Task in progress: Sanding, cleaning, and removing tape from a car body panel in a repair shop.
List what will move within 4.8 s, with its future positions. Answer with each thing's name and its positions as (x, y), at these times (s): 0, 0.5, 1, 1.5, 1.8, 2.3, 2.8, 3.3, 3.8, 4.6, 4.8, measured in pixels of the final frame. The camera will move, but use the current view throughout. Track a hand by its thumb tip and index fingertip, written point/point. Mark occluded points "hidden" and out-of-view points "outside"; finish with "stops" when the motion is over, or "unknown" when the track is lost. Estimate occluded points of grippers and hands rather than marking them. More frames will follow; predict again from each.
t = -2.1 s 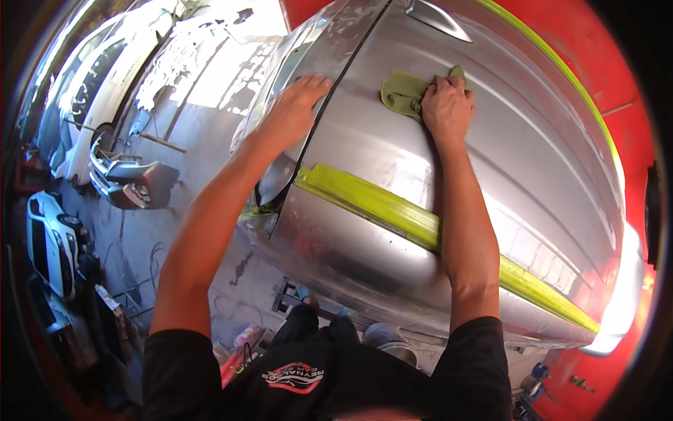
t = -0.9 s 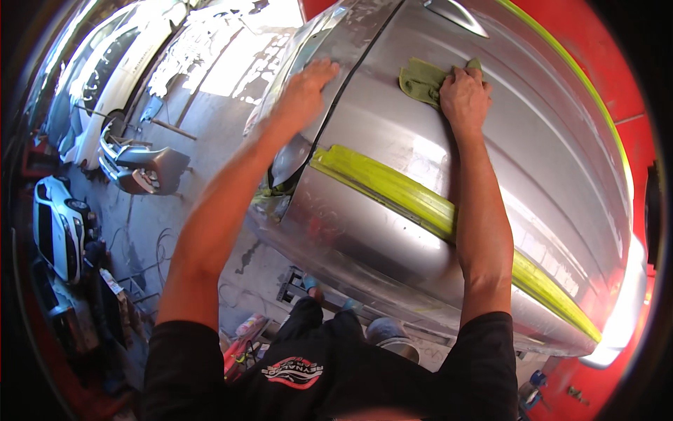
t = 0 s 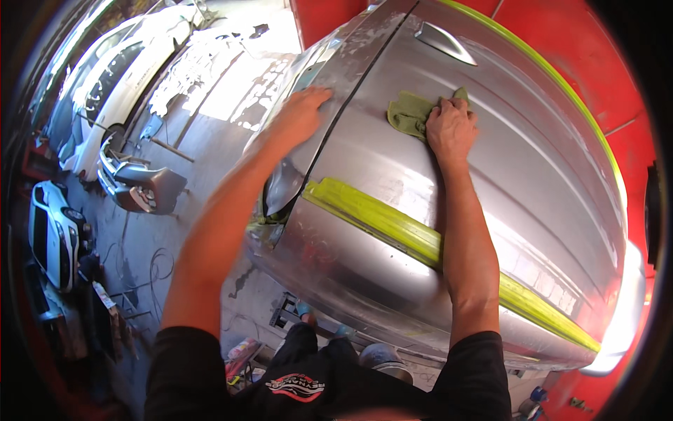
left hand: (309, 108)/(329, 92) (313, 98)/(335, 88) (343, 60)/(362, 52) (379, 38)/(388, 31) (388, 45)/(399, 42) (397, 42)/(408, 39) (396, 38)/(408, 36) (398, 34)/(410, 33) (394, 33)/(410, 34) (401, 40)/(414, 39) (410, 46)/(424, 46)

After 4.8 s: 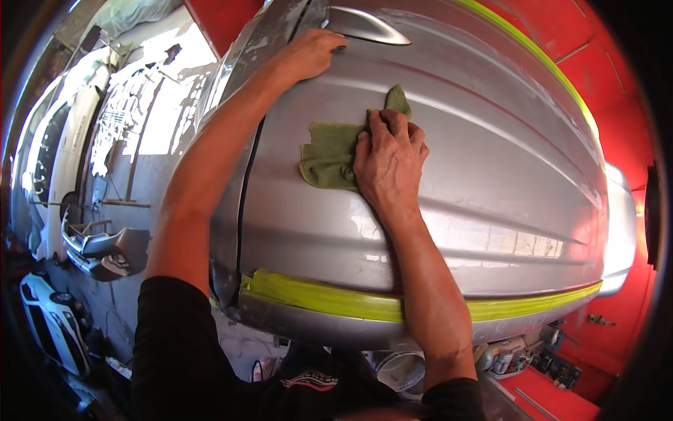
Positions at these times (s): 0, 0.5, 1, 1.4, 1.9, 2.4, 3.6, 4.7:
left hand: (318, 43)/(336, 37) (305, 43)/(321, 35) (292, 45)/(309, 35) (289, 47)/(303, 38) (281, 80)/(297, 64) (275, 87)/(292, 71) (235, 106)/(256, 88) (238, 90)/(250, 73)

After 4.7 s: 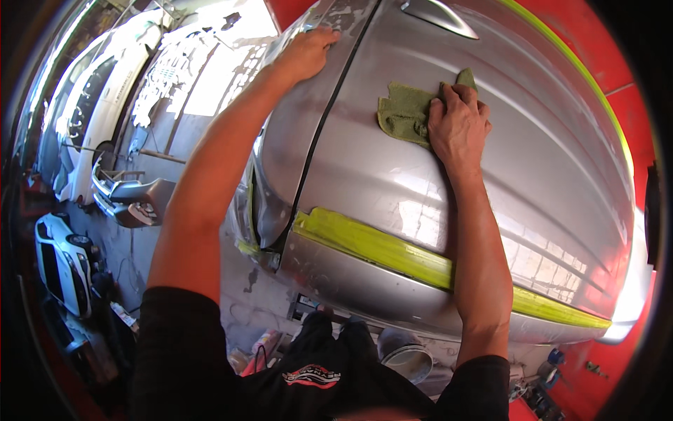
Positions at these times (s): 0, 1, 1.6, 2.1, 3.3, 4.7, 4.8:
olive green cloth: (416, 112) (416, 113) (422, 115) (413, 112) (417, 113) (565, 237) (569, 239)
left hand: (325, 50)/(338, 38) (282, 103)/(320, 83) (298, 110)/(335, 95) (298, 94)/(333, 80) (329, 131)/(359, 111) (230, 318)/(230, 307) (231, 321)/(232, 311)
right hand: (442, 105)/(447, 91) (440, 105)/(447, 92) (445, 106)/(451, 92) (440, 102)/(445, 90) (441, 102)/(446, 92) (563, 228)/(571, 215) (571, 235)/(580, 225)

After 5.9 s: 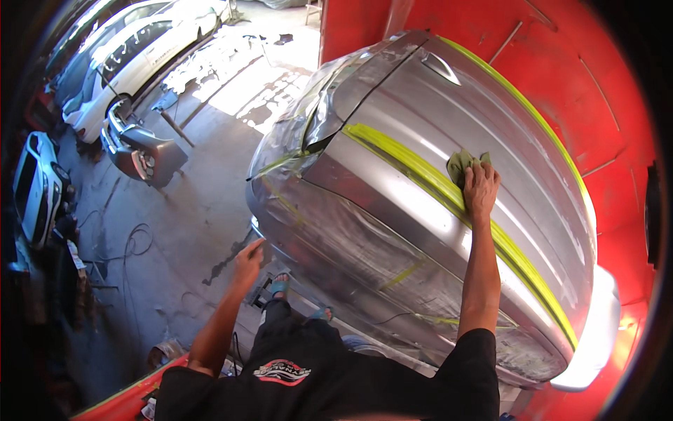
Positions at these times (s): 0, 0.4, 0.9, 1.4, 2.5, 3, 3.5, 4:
gray sandpaper with sanding block: hidden (316, 239) (332, 230) (325, 235) (428, 235) (456, 200) (438, 195) (432, 189)
left hand: (260, 251)/(263, 239) (321, 215)/(328, 202) (328, 222)/(321, 203) (312, 242)/(305, 246) (288, 353)/(285, 279) (322, 173)/(317, 174) (356, 134)/(353, 115) (353, 110)/(355, 97)
right hand: (467, 171)/(475, 166) (348, 251)/(346, 215) (338, 241)/(335, 227) (341, 231)/(334, 223) (422, 234)/(427, 221) (451, 195)/(465, 179) (435, 204)/(453, 180) (427, 198)/(447, 178)

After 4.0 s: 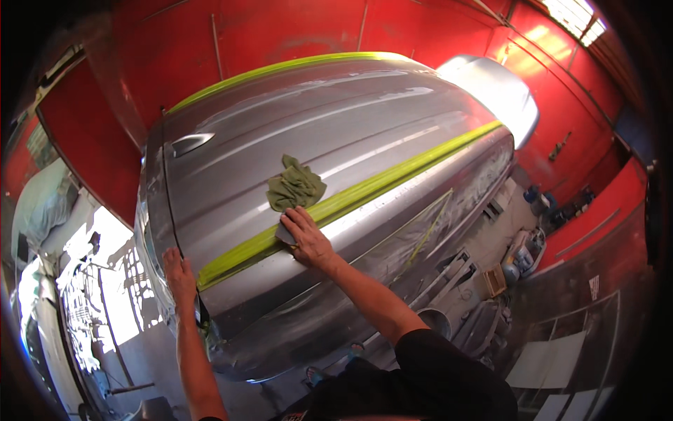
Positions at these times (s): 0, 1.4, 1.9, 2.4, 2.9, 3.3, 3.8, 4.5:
gray sandpaper with sanding block: (287, 234) (377, 195) (378, 192) (377, 192) (370, 194) (366, 193) (364, 191) (358, 189)
left hand: (184, 259)/(174, 249) (214, 262)/(205, 254) (226, 245)/(213, 243) (209, 266)/(198, 254) (203, 263)/(198, 252) (204, 261)/(200, 252) (208, 257)/(202, 248) (209, 250)/(204, 243)
right hand: (293, 242)/(284, 215) (375, 204)/(373, 179) (371, 201)/(374, 182) (371, 201)/(372, 182) (371, 210)/(366, 176) (368, 205)/(364, 178) (363, 199)/(362, 177) (363, 200)/(360, 176)

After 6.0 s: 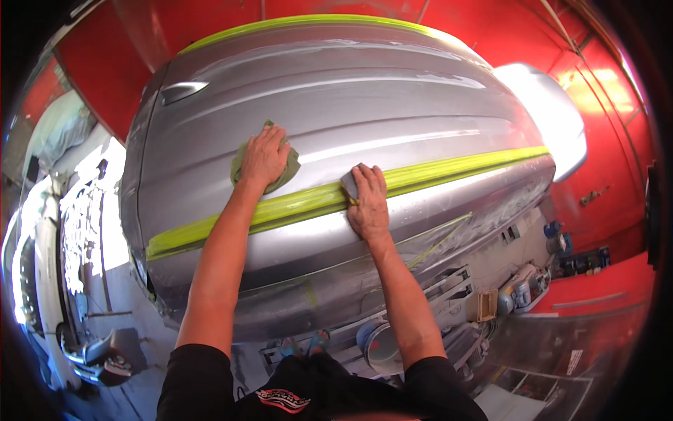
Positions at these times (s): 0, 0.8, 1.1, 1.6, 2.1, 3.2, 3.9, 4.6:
olive green cloth: (265, 163) (154, 205) (157, 202) (156, 201) (158, 202) (194, 192) stops
gray sandpaper with sanding block: (351, 186) (352, 187) (354, 189) (359, 187) (368, 185) (371, 183) (375, 178) (179, 234)
left hand: (288, 144)/(283, 129) (145, 183)/(142, 177) (147, 181)/(145, 175) (149, 181)/(145, 175) (155, 178)/(149, 172) (152, 191)/(141, 182) (146, 249)/(144, 238) (153, 262)/(147, 254)
right hand: (358, 197)/(356, 169) (360, 201)/(356, 169) (362, 200)/(360, 171) (366, 199)/(361, 170) (369, 186)/(369, 168) (373, 180)/(370, 163) (377, 177)/(372, 159) (184, 239)/(161, 228)

